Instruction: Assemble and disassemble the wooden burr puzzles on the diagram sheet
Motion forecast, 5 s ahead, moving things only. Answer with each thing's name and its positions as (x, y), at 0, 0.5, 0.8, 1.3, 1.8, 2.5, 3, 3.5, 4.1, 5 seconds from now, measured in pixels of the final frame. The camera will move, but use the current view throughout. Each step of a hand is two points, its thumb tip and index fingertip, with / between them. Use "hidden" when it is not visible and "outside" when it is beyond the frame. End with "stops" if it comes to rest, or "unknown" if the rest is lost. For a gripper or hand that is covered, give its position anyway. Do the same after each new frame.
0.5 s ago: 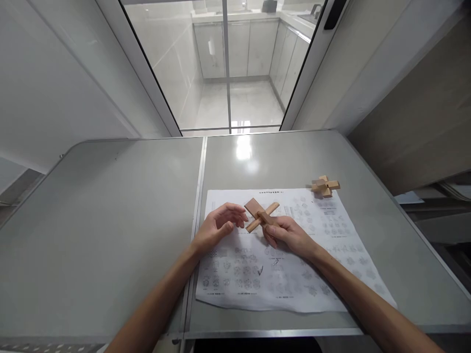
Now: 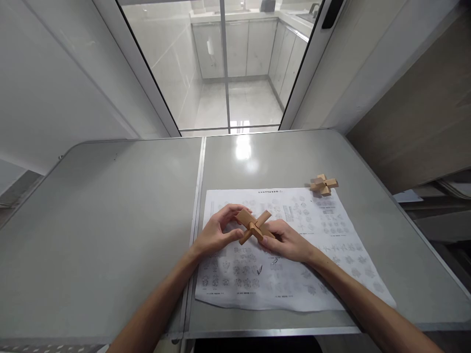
darker wooden cross burr puzzle: (254, 227) (248, 225) (246, 225) (246, 224) (244, 222) (244, 217) (236, 205) (229, 206) (230, 216) (234, 226)
notched flat wooden puzzle piece: hidden hidden hidden hidden hidden (257, 228) (263, 197) (251, 214) (251, 219) hidden
left hand: (245, 233)/(247, 212) (254, 252)/(252, 206) (250, 256)/(248, 204) (255, 252)/(245, 201) (255, 243)/(250, 212) (253, 233)/(250, 215) (228, 201)/(235, 203) (223, 202)/(234, 203) (207, 222)/(241, 206) (240, 256)/(255, 208)
right hand: (258, 240)/(270, 249) (253, 236)/(266, 245) (253, 234)/(262, 244) (252, 234)/(248, 233) (253, 230)/(251, 231) (257, 230)/(252, 227) (271, 207)/(267, 207) (263, 213)/(259, 214) (260, 219)/(256, 218) (250, 239)/(242, 222)

